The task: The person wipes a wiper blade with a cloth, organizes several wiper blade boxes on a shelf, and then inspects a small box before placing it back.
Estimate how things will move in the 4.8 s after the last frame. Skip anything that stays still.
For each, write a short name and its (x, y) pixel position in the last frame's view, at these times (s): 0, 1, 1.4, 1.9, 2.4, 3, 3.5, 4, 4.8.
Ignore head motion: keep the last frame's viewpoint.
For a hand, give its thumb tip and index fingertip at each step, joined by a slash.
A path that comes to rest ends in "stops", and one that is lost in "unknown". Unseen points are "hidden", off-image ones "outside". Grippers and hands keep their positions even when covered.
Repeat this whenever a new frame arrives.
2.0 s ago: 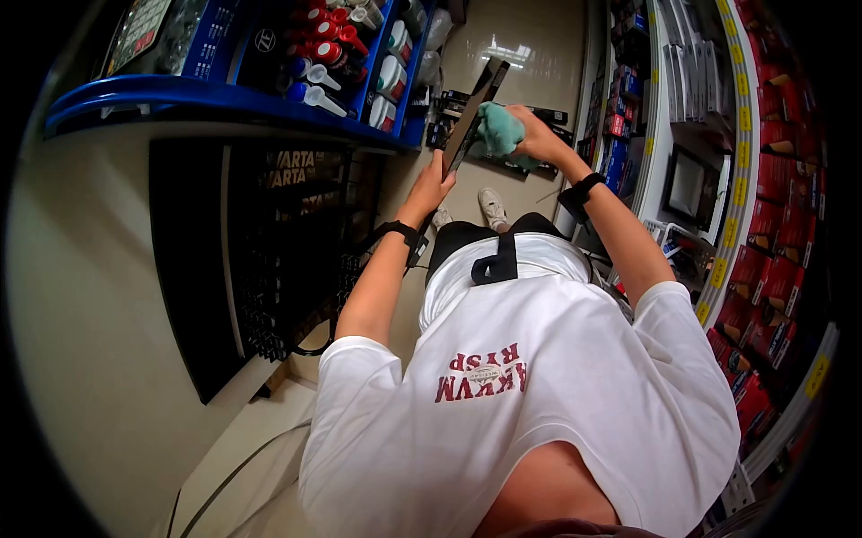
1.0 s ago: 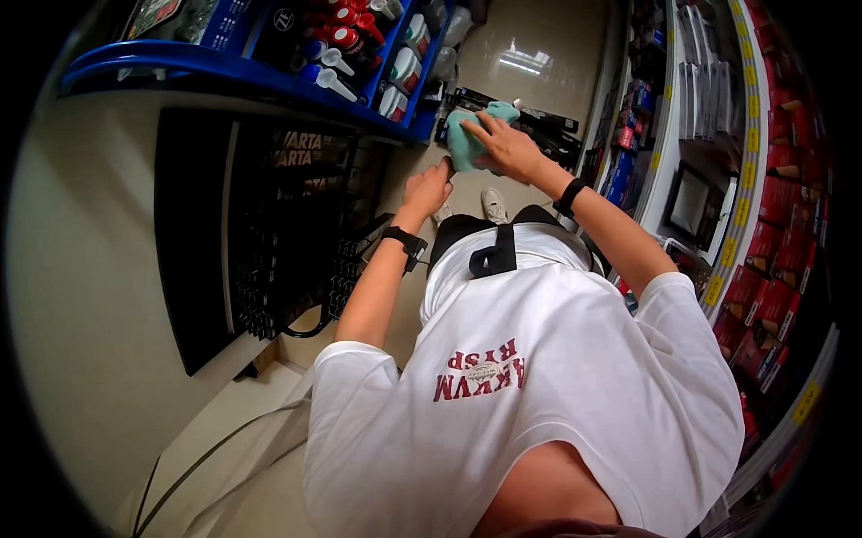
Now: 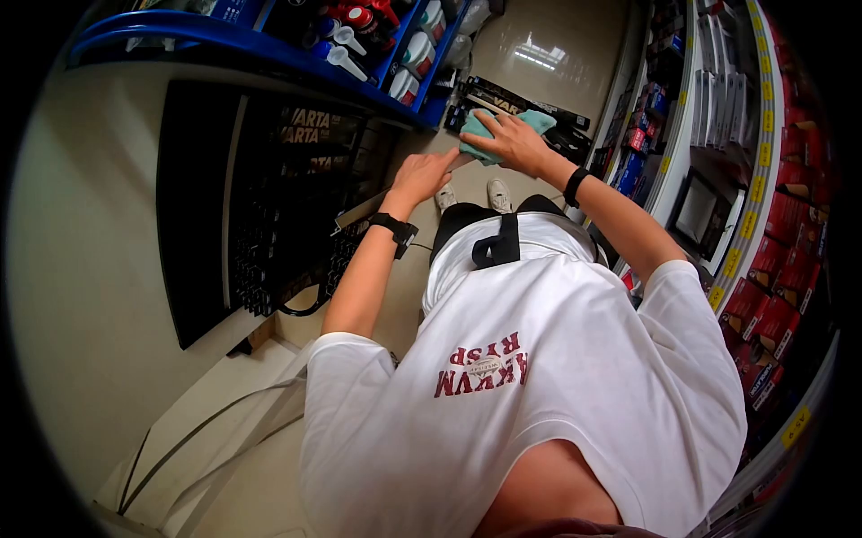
teal cleaning cloth: (501, 134) (529, 135) (491, 150) (416, 177) (333, 251) (326, 268) (333, 264) stops
long black VARTA wiper blade box: (438, 171) (435, 182) (418, 224) (380, 284) (375, 314) (375, 315) (387, 286) (414, 223) (432, 197)
left hand: (447, 172)/(450, 153) (424, 200)/(426, 180) (415, 240)/(410, 219) (380, 293)/(372, 281) (377, 320)/(369, 310) (379, 317)/(370, 306) (387, 293)/(379, 278) (379, 265)/(367, 249) (390, 243)/(374, 219)
right hand: (501, 160)/(462, 131) (536, 154)/(515, 103) (500, 158)/(481, 127) (436, 183)/(405, 154) (343, 244)/(324, 253) (348, 266)/(336, 266) (411, 268)/(404, 260) (469, 197)/(446, 178) (491, 171)/(474, 150)

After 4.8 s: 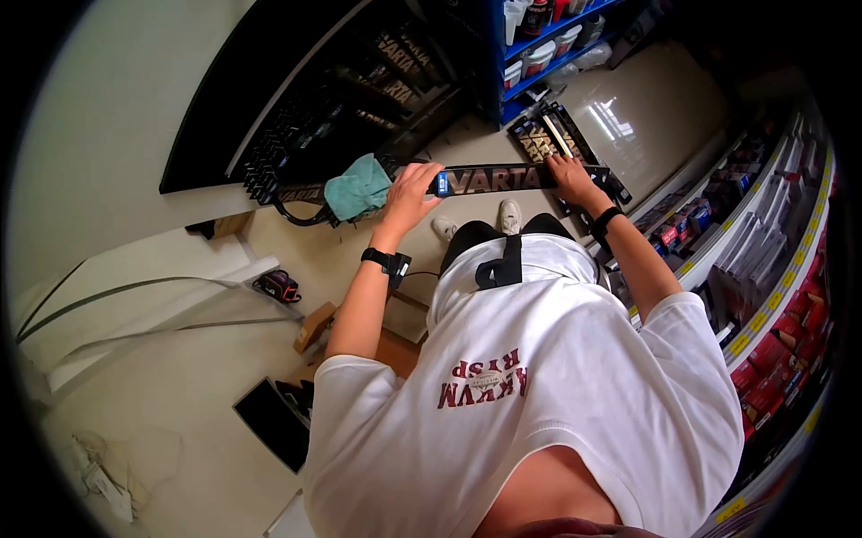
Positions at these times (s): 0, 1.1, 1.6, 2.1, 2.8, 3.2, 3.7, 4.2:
long black VARTA wiper blade box: (496, 179) (460, 187) (448, 185) (408, 183) (354, 180) (338, 161) (310, 169) (298, 177)
left hand: (438, 196)/(440, 166) (445, 200)/(449, 169) (427, 217)/(421, 195) (397, 227)/(387, 214) (331, 201)/(324, 186) (327, 183)/(320, 169) (323, 181)/(315, 176) (309, 184)/(303, 185)
right hand: (552, 188)/(549, 162) (471, 193)/(467, 175) (454, 170)/(455, 151) (427, 165)/(425, 153) (396, 163)/(376, 152) (358, 146)/(344, 134) (306, 166)/(299, 150) (299, 174)/(299, 159)

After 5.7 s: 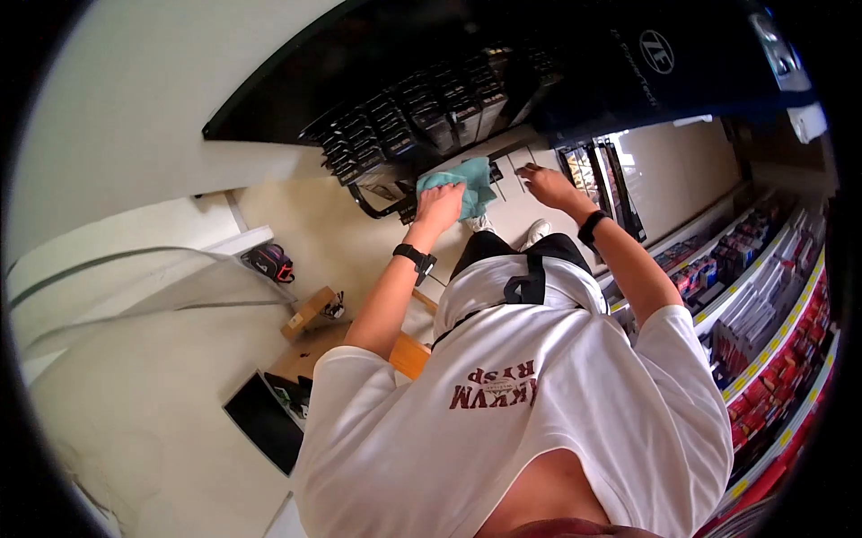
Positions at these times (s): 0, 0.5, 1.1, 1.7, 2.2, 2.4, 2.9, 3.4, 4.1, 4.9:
long black VARTA wiper blade box: (570, 180) (570, 180) (570, 180) (570, 180) (570, 180) (570, 180) (576, 198) (586, 208) (629, 212) (629, 227)
left hand: (454, 193)/(455, 190) (538, 212)/(540, 210) (616, 210)/(616, 210) (585, 185)/(583, 187) (566, 170)/(565, 172) (560, 164)/(562, 161) (556, 161)/(561, 152) (573, 170)/(579, 167) (627, 190)/(632, 191) (596, 215)/(630, 217)
right hand: (529, 183)/(517, 170) (613, 243)/(608, 238) (636, 266)/(634, 260) (620, 277)/(618, 277) (599, 259)/(598, 257) (589, 252)/(590, 252) (586, 244)/(590, 246) (587, 260)/(594, 257) (623, 222)/(631, 207) (619, 221)/(633, 213)

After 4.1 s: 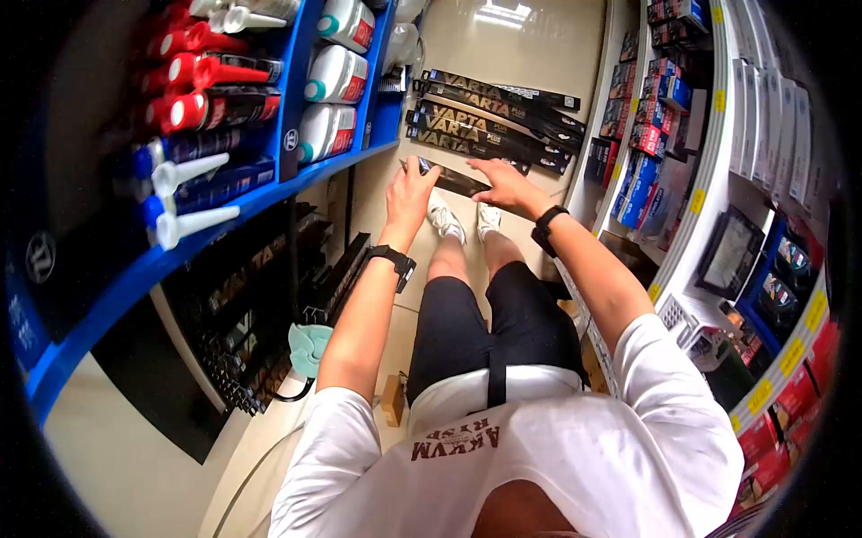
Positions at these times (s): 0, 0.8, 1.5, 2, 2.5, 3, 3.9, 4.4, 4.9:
teal cleaning cloth: (310, 348) (310, 348) (310, 348) (310, 352) (320, 335) (368, 341) (448, 342) (510, 314) (465, 334)
long black VARTA wiper blade box: (465, 184) (444, 248) (397, 325) (378, 348) (381, 353) (387, 325) (403, 376) (405, 380) (407, 356)
left hand: (424, 179)/(434, 167) (382, 300)/(395, 289) (397, 361)/(385, 345) (386, 384)/(377, 369) (385, 382)/(378, 371) (377, 367)/(370, 357) (362, 385)/(360, 374) (351, 397)/(347, 387) (364, 383)/(355, 371)
right hand: (477, 193)/(471, 161) (432, 249)/(440, 217) (386, 275)/(404, 264) (327, 359)/(301, 357) (329, 349)/(311, 337) (386, 368)/(350, 347) (445, 359)/(402, 372) (514, 330)/(466, 337) (472, 362)/(427, 353)

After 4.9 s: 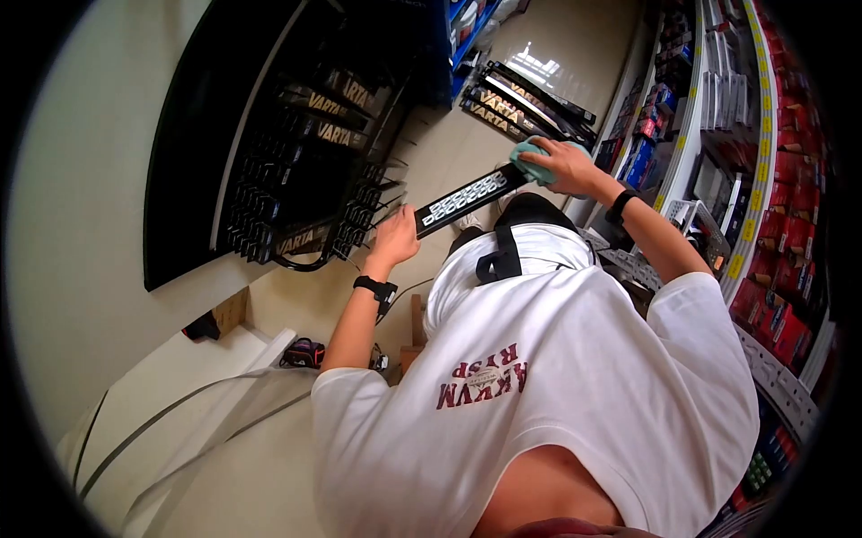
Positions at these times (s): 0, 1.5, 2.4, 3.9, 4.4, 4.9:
teal cleaning cloth: (543, 160) (575, 167) (482, 184) (456, 164) (468, 142) (439, 173)
long black VARTA wiper blade box: (478, 194) (488, 190) (456, 176) (425, 162) (419, 166) (431, 196)
left hand: (412, 234)/(410, 215) (398, 195)/(409, 180) (410, 176)/(424, 159) (429, 192)/(408, 172) (416, 196)/(403, 178) (422, 206)/(417, 194)
right hand: (547, 183)/(521, 153) (581, 176)/(557, 154) (482, 186)/(447, 182) (446, 150)/(424, 143) (459, 141)/(447, 110) (451, 200)/(416, 191)

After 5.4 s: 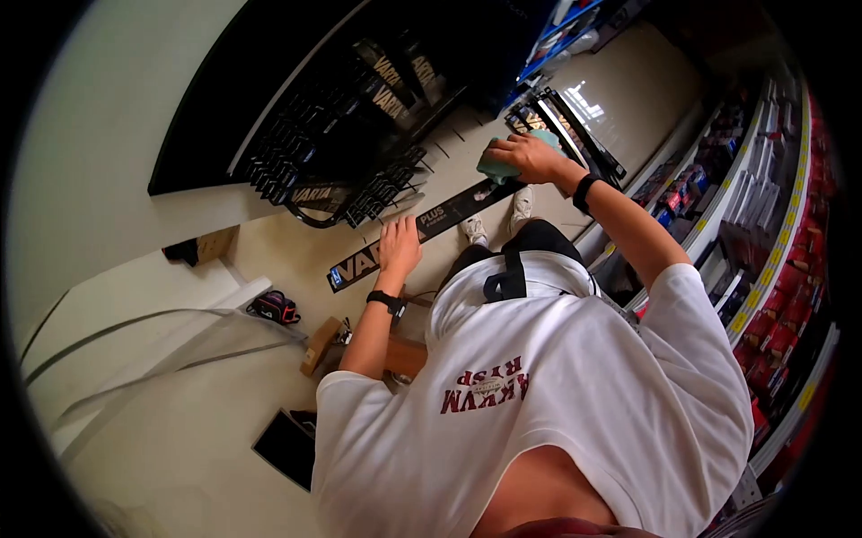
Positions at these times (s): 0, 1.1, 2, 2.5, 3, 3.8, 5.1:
teal cleaning cloth: (513, 156) (406, 162) (412, 160) stops
long black VARTA wiper blade box: (438, 218) (403, 240) (529, 138) (565, 110) (557, 89) (462, 67) (430, 91)
left hand: (417, 238)/(412, 217) (399, 241)/(398, 224) (497, 182)/(502, 167) (503, 143)/(509, 113) (481, 101)/(486, 75) (438, 105)/(436, 87) (422, 124)/(422, 117)
right hand: (517, 173)/(487, 153) (424, 192)/(400, 182) (523, 163)/(512, 139) (554, 129)/(548, 110) (586, 104)/(586, 83) (484, 55)/(493, 35) (444, 43)/(456, 38)

